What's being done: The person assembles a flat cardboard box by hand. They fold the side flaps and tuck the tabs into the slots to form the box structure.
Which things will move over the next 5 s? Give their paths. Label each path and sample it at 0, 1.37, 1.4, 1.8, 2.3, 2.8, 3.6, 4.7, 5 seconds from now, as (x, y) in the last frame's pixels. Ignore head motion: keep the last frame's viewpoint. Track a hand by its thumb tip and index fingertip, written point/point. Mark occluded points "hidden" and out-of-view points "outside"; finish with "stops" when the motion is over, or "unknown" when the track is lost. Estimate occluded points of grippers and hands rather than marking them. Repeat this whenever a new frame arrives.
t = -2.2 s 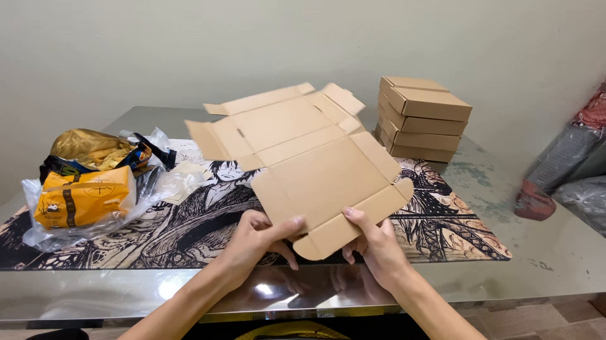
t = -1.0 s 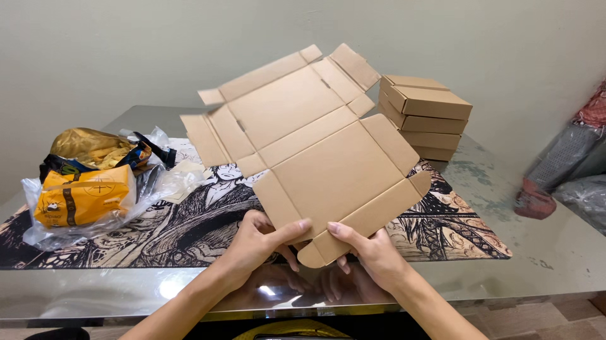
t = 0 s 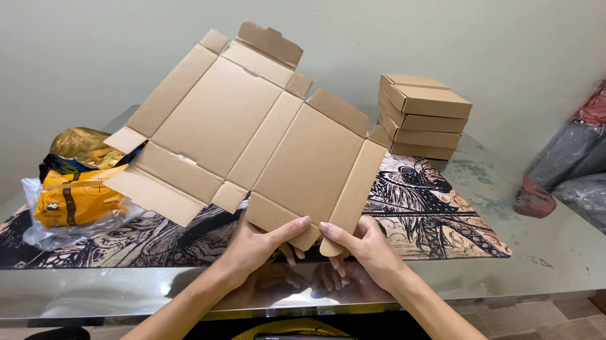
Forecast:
flat brown cardboard box blank: (260, 142) (242, 157) (242, 157) (252, 158) (269, 165) (300, 161) (311, 160) (326, 162) (326, 166)
left hand: (309, 222)/(303, 222) (308, 215)/(304, 223) (308, 215)/(303, 223) (315, 224)/(306, 236) (284, 204)/(296, 208) (194, 157)/(234, 150) (239, 183)/(245, 177) (269, 202)/(268, 192) (277, 208)/(270, 197)
right hand: (321, 228)/(325, 247) (336, 207)/(330, 221) (336, 207)/(331, 222) (332, 212)/(331, 235) (370, 192)/(364, 201) (392, 189)/(387, 199) (385, 192)/(381, 200) (366, 192)/(378, 208) (367, 193)/(379, 207)

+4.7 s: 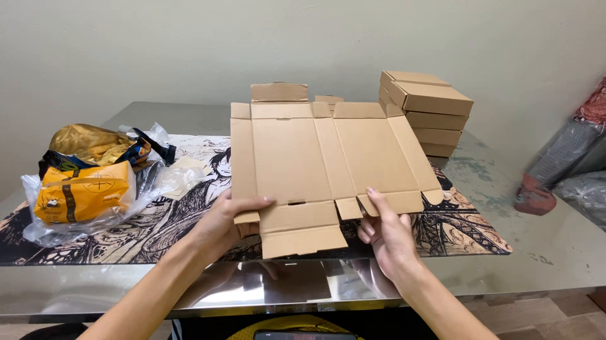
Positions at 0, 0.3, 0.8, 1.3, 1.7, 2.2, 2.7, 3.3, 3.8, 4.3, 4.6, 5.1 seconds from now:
flat brown cardboard box blank: (327, 159) (327, 163) (327, 162) (337, 156) (336, 156) (314, 137) (314, 131) (317, 140) (320, 139) (319, 138) (321, 145) (331, 134)
left hand: (270, 198)/(269, 189) (278, 205)/(271, 194) (291, 215)/(269, 197) (295, 213)/(284, 203) (303, 223)/(285, 202) (294, 199)/(269, 185) (293, 208)/(275, 193) (303, 229)/(293, 195) (301, 228)/(298, 201) (303, 220)/(296, 198) (296, 213)/(302, 204) (298, 205)/(300, 202)
right hand: (367, 189)/(378, 205) (368, 190)/(380, 204) (349, 197)/(356, 205) (333, 205)/(344, 199) (331, 210)/(344, 200) (334, 209)/(332, 213) (328, 214)/(326, 220) (329, 211)/(329, 217) (326, 218)/(325, 220) (334, 207)/(335, 201) (342, 206)/(354, 197) (347, 206)/(353, 195)

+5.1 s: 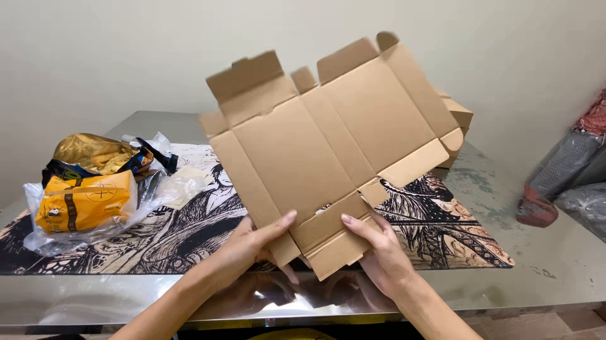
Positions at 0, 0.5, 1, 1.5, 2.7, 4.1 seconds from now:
flat brown cardboard box blank: (331, 146) (312, 156) (297, 132) (292, 136) (298, 145) (310, 153)
left hand: (298, 217)/(300, 213) (292, 220)/(290, 199) (283, 211)/(277, 193) (284, 212)/(285, 204) (267, 192)/(274, 200) (274, 195)/(277, 206)
right hand: (347, 219)/(354, 207) (354, 209)/(355, 202) (334, 224)/(329, 224) (345, 209)/(352, 215) (344, 210)/(341, 217) (367, 200)/(369, 210)

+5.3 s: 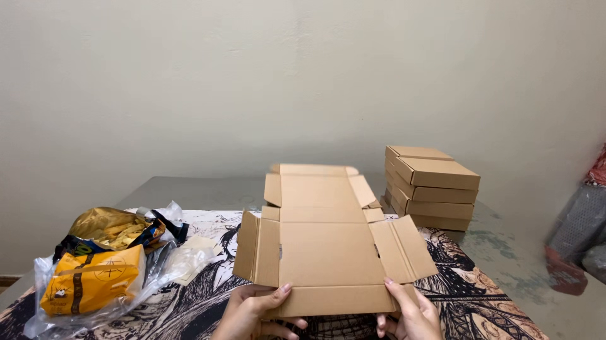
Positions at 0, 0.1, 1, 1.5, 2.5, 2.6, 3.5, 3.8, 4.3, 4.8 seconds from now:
flat brown cardboard box blank: (324, 231) (324, 226) (328, 229) (328, 234) (316, 222) (316, 220) (317, 224) (318, 229) (325, 230) (329, 229)
left hand: (293, 285)/(297, 297) (293, 285)/(297, 297) (295, 292)/(293, 302) (297, 300)/(297, 309) (285, 295)/(292, 302) (286, 292)/(291, 301) (287, 294)/(292, 300) (287, 296)/(294, 301) (291, 299)/(296, 309) (294, 301)/(300, 311)
right hand: (385, 279)/(385, 286) (384, 281)/(386, 288) (387, 287)/(390, 294) (388, 293)/(392, 298) (414, 289)/(388, 292) (414, 286)/(386, 289) (412, 287)/(385, 294) (394, 295)/(375, 287) (392, 292)/(380, 288) (393, 290)/(382, 285)

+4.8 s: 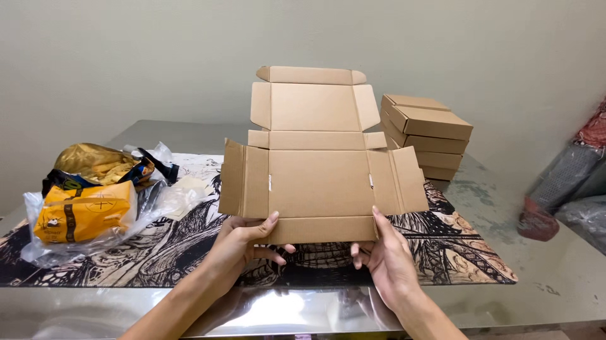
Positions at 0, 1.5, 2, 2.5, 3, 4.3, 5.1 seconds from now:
flat brown cardboard box blank: (317, 154) (305, 172) (305, 171) (304, 174) (307, 172) (305, 177) (325, 176)
left hand: (279, 218)/(285, 228) (289, 232)/(302, 240) (287, 231)/(296, 226) (281, 230)/(273, 232) (282, 232)/(265, 243) (289, 247)/(301, 254) (225, 186)/(269, 179)
right hand: (375, 212)/(364, 210) (369, 218)/(360, 216) (397, 214)/(386, 204) (401, 215)/(384, 200) (408, 206)/(372, 198) (370, 210)/(363, 205) (376, 214)/(378, 198)

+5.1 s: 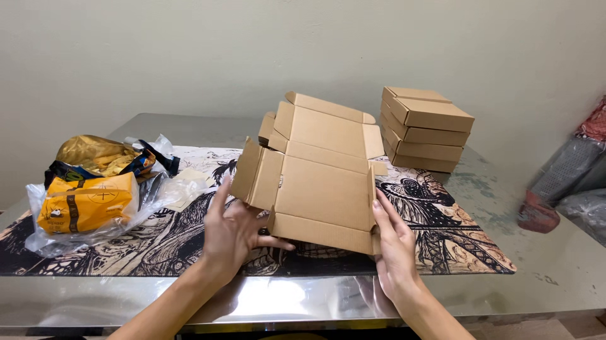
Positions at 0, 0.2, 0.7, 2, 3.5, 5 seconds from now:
flat brown cardboard box blank: (325, 168) (324, 171) (322, 175) (309, 162) (314, 168) (314, 177)
left hand: (226, 178)/(269, 171) (220, 181)/(266, 175) (257, 189)/(269, 178) (252, 191)/(265, 194) (257, 193)/(266, 188) (275, 196)/(271, 201)
right hand: (376, 206)/(378, 190) (374, 206)/(377, 191) (372, 206)/(374, 193) (351, 214)/(356, 194) (373, 209)/(365, 203) (367, 204)/(370, 193)

